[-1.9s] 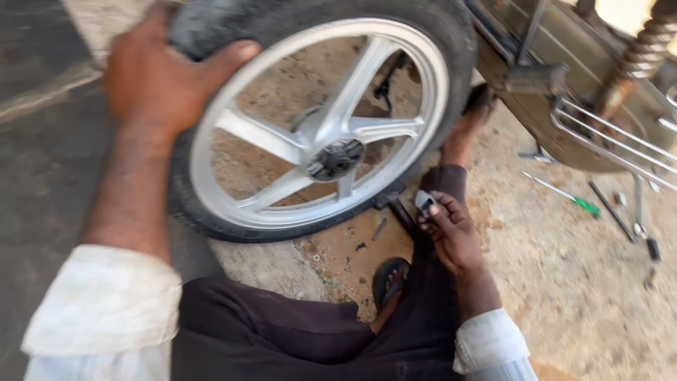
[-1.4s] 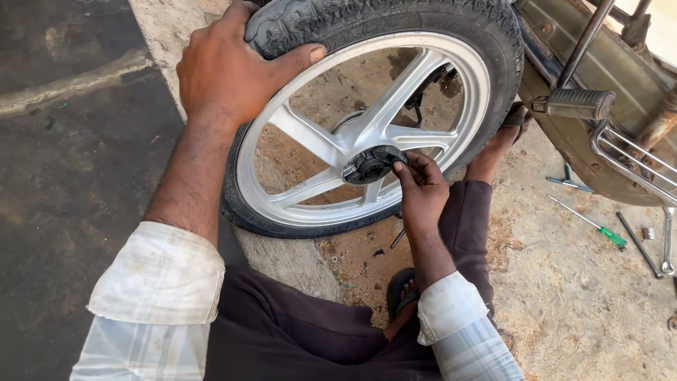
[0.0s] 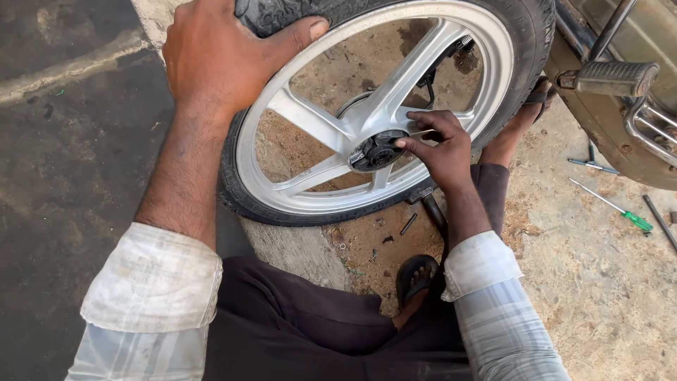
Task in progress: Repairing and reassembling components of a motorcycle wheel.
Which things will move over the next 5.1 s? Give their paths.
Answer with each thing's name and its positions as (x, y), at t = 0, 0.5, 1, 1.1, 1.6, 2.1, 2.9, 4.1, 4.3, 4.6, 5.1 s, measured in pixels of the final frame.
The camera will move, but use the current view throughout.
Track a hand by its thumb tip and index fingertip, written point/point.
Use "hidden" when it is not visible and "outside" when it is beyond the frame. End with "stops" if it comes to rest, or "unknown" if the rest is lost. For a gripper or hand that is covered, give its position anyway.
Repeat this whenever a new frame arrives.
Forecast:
black rubber damper block: hidden hidden hidden hidden hidden hidden hidden hidden hidden (484, 207) (378, 190)
left hand: (311, 39)/outside (313, 44)/outside (313, 40)/outside (312, 40)/outside (308, 39)/outside (310, 36)/outside (311, 41)/(255, 0) (291, 45)/(253, 21) (300, 51)/(251, 9) (301, 44)/outside (328, 42)/outside
right hand: (397, 141)/(410, 117) (396, 145)/(409, 120) (377, 149)/(398, 114) (378, 149)/(398, 114) (379, 146)/(393, 106) (378, 143)/(398, 105) (394, 140)/(403, 101) (494, 229)/(506, 218) (499, 232)/(510, 223) (489, 213)/(495, 206) (389, 203)/(396, 183)

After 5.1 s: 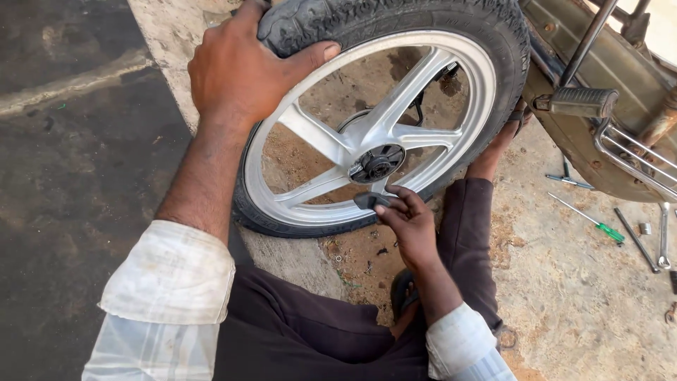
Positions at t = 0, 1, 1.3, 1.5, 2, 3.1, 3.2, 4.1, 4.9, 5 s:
black rubber damper block: (370, 200) (365, 176) stops
left hand: (328, 64)/(263, 8) (330, 63)/(266, 12) (329, 64)/(268, 14) (330, 63)/(271, 15) (330, 64)/(273, 14) (326, 60)/(269, 7) (327, 60)/(269, 7) (325, 59)/(263, 15) (325, 63)/(261, 22) (325, 63)/(262, 23)
right hand: (381, 211)/(387, 193) (375, 185)/(377, 171) (372, 173)/(374, 160) (370, 170)/(374, 158) (367, 171)/(372, 158) (370, 178)/(379, 168) (377, 183)/(384, 179) (393, 173)/(402, 159) (357, 178)/(366, 162) (359, 178)/(367, 162)

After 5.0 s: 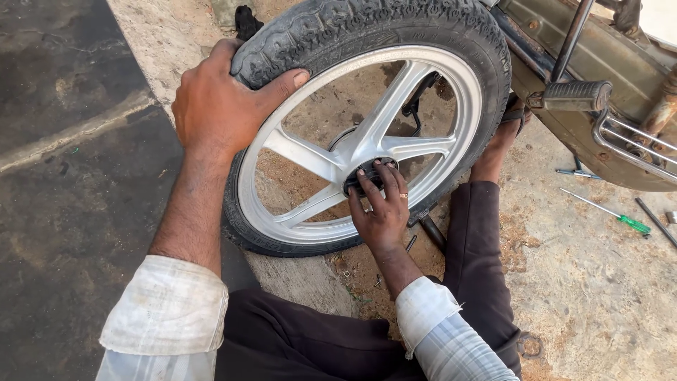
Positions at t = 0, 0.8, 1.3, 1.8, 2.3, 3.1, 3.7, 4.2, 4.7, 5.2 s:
right hand: (354, 189)/(360, 173) (365, 176)/(376, 162) (370, 177)/(385, 170) (381, 238)/(384, 236) (368, 188)/(382, 194) (381, 219)/(385, 214) (368, 189)/(373, 190) (367, 202)/(374, 200) (364, 198)/(371, 198) (382, 191)/(387, 192)

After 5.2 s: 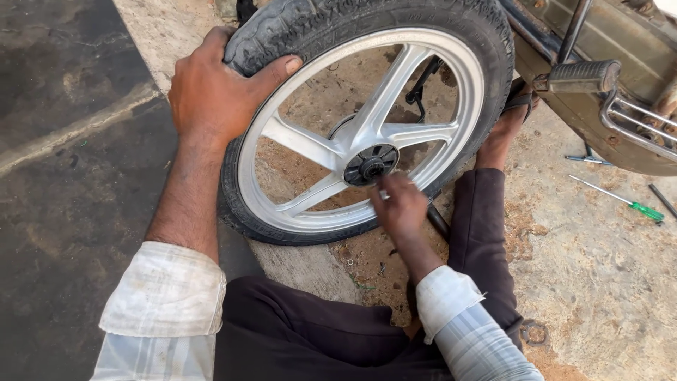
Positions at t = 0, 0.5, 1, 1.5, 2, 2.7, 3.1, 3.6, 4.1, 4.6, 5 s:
right hand: (383, 180)/(388, 181) (568, 233)/(568, 239) (401, 216)/(407, 208) (363, 201)/(363, 191) (347, 220)/(355, 215) (356, 213)/(356, 200) (367, 212)/(380, 203) (363, 187)/(380, 179) (348, 201)/(359, 186) (354, 185)/(355, 188) (356, 188)/(356, 190)

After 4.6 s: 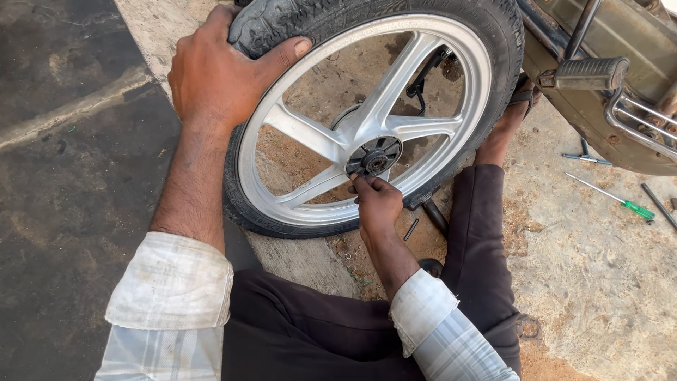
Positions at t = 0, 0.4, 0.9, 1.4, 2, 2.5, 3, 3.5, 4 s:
short metal pin: (410, 230) (410, 230) (410, 230) (410, 230) (411, 225) (465, 201) (478, 234) (494, 271) (421, 232)
left hand: (303, 53)/(243, 17) (304, 55)/(243, 13) (304, 55)/(246, 13) (300, 54)/(246, 20) (295, 57)/(244, 15) (299, 52)/(246, 16) (304, 55)/(240, 11) (312, 50)/(250, 8) (315, 53)/(254, 7)
right hand: (354, 178)/(354, 181) (354, 180)/(355, 183) (384, 222)/(391, 226) (417, 196)/(421, 200) (403, 230)/(418, 226) (475, 214)/(478, 205) (518, 300)/(516, 298) (513, 269)/(505, 262) (441, 231)/(442, 233)

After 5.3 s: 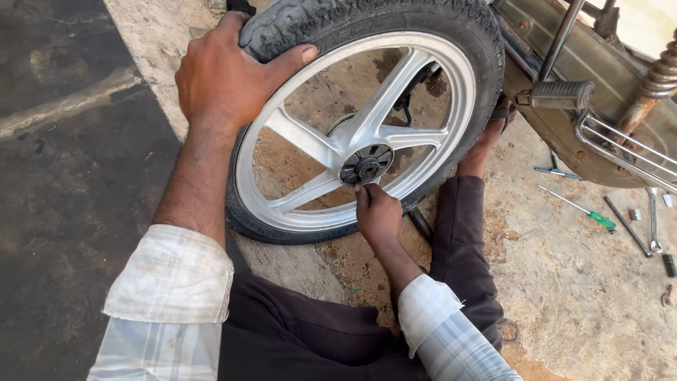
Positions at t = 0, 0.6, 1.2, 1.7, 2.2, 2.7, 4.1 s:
short metal pin: (360, 185) (389, 181) (380, 170) (381, 170) (365, 199) (380, 255) (492, 251)
right hand: (358, 187)/(362, 196) (387, 190)/(391, 188) (381, 168)/(384, 173) (380, 169)/(388, 175) (369, 202)/(374, 205) (386, 250)/(382, 253) (459, 294)/(462, 297)

